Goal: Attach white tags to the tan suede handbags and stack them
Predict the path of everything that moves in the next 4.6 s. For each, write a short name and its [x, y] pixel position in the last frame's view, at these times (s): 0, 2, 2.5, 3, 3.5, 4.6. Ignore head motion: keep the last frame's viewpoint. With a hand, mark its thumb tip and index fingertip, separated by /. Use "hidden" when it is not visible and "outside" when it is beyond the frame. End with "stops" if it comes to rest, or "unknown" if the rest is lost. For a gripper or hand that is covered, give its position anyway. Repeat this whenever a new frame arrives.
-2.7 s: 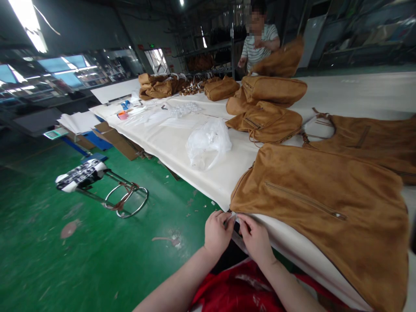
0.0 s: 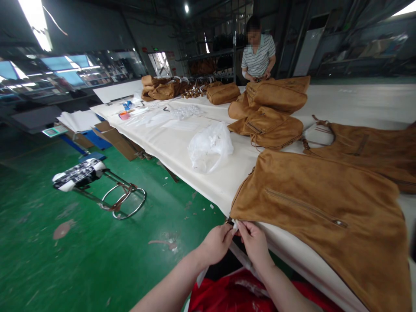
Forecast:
tan suede handbag: [325, 214] [319, 210] [319, 207] [318, 207] [320, 207] [323, 211]
white tag strip: [233, 228] [216, 256] [208, 264] [232, 229] [210, 262] [193, 256]
left hand: [235, 230]/[235, 241] [238, 233]/[230, 242] [233, 234]/[228, 245] [233, 237]/[231, 245] [230, 228]/[229, 241] [227, 244]/[228, 246]

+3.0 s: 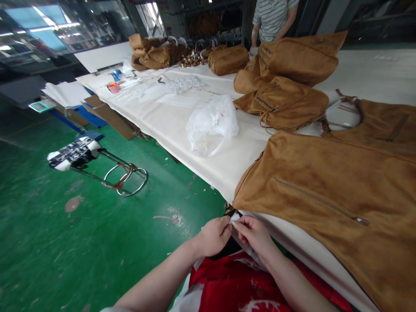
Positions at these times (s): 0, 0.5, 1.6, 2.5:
tan suede handbag: [341, 204] [344, 204] [344, 207] [332, 205]
white tag strip: [234, 218] [210, 252] [193, 243] [214, 262]
left hand: [235, 227]/[232, 234] [233, 218]/[231, 231] [228, 232]/[229, 233] [238, 236]/[233, 240]

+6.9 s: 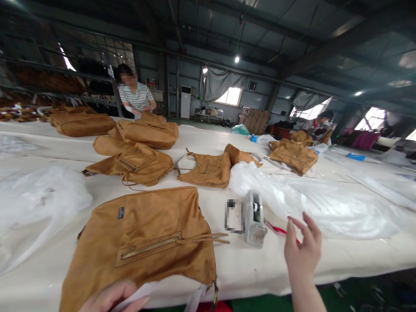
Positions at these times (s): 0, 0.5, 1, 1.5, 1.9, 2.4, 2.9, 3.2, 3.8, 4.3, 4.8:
tan suede handbag: [144, 240] [144, 240] [144, 240] [150, 245] [154, 252] [156, 252] [147, 253] [147, 251] [156, 250] [156, 253] [161, 251]
white tag strip: hidden hidden outside [96, 307] outside [94, 276] outside outside outside outside outside
right hand: [289, 227]/[288, 220] [285, 204]/[284, 201] [258, 218]/[259, 209] [202, 252]/[202, 252] [202, 274]/[203, 280] outside [164, 292]/[164, 285] [158, 293]/[157, 289] [142, 304]/[140, 309] [160, 282]/[154, 289] [159, 285]/[150, 299]

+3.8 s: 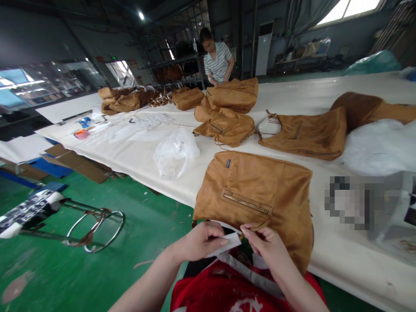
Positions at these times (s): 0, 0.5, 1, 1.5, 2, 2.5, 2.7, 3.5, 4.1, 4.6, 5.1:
white tag strip: [224, 244] [229, 236] [230, 241] [231, 234] [237, 232] [253, 220] [255, 218] [260, 215] [260, 215] [260, 213] [241, 236]
left hand: [230, 243]/[218, 251] [231, 236]/[227, 244] [233, 239]/[221, 250] [237, 230]/[232, 240] [243, 225]/[241, 233] [253, 218]/[251, 226] [253, 215]/[250, 226] [260, 209]/[260, 218] [263, 210]/[262, 218] [257, 207]/[258, 213] [256, 208]/[258, 215]
right hand: [242, 229]/[239, 230] [256, 223]/[248, 224] [254, 223]/[245, 228] [258, 225]/[258, 228] [267, 226]/[260, 214] [271, 222]/[267, 213] [271, 222]/[266, 216] [270, 221]/[265, 220] [268, 217]/[265, 214] [267, 217]/[262, 217] [260, 210]/[259, 222]

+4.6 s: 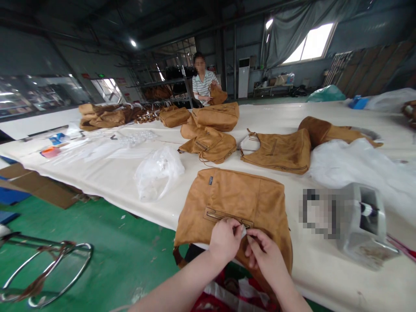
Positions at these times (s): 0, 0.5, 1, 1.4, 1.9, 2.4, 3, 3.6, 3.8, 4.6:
tan suede handbag: [235, 210] [234, 210] [236, 210] [235, 211] [228, 212] [226, 213] [230, 214] stops
white tag strip: [242, 232] [224, 261] [242, 233] [238, 246] [242, 236] [239, 233] [240, 232] [240, 235] [241, 234] [243, 237]
phone in patterned case: [320, 212] [320, 212] [320, 212] [320, 212] [320, 212] [320, 212] [320, 212] [311, 209] [313, 210] [322, 241]
left hand: [239, 227]/[240, 232] [238, 227]/[241, 235] [236, 239]/[240, 237] [234, 235]/[239, 240] [240, 238]/[239, 250] [240, 235]/[236, 244] [240, 236]/[238, 246] [239, 236]/[239, 247] [239, 237]/[240, 247] [239, 241]/[242, 251]
right hand: [248, 236]/[245, 236] [241, 229]/[242, 242] [240, 231]/[242, 245] [242, 228]/[246, 249] [246, 230]/[244, 247] [385, 234]/[376, 237] [374, 261]/[370, 266] [306, 195]/[316, 189] [306, 192]/[317, 187] [281, 232]/[277, 238]

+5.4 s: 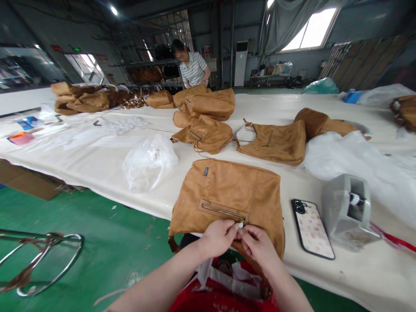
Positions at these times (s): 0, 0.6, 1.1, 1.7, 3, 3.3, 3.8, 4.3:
tan suede handbag: [231, 201] [233, 203] [231, 204] [230, 204] [231, 208] [206, 197] [219, 202] [221, 204]
white tag strip: [239, 226] [208, 277] [234, 229] [237, 232] [212, 246] [199, 270] [200, 259] [200, 259]
left hand: [238, 226]/[235, 239] [238, 235]/[233, 245] [235, 230]/[236, 240] [231, 239]/[232, 239] [182, 207]/[176, 203] [147, 194]/[163, 182] [228, 194]/[235, 183] [213, 210]/[212, 190]
right hand: [238, 229]/[239, 240] [237, 237]/[236, 245] [241, 233]/[240, 244] [237, 237]/[239, 247] [274, 229]/[281, 218] [257, 223]/[256, 207] [263, 219]/[254, 211] [257, 224]/[257, 218]

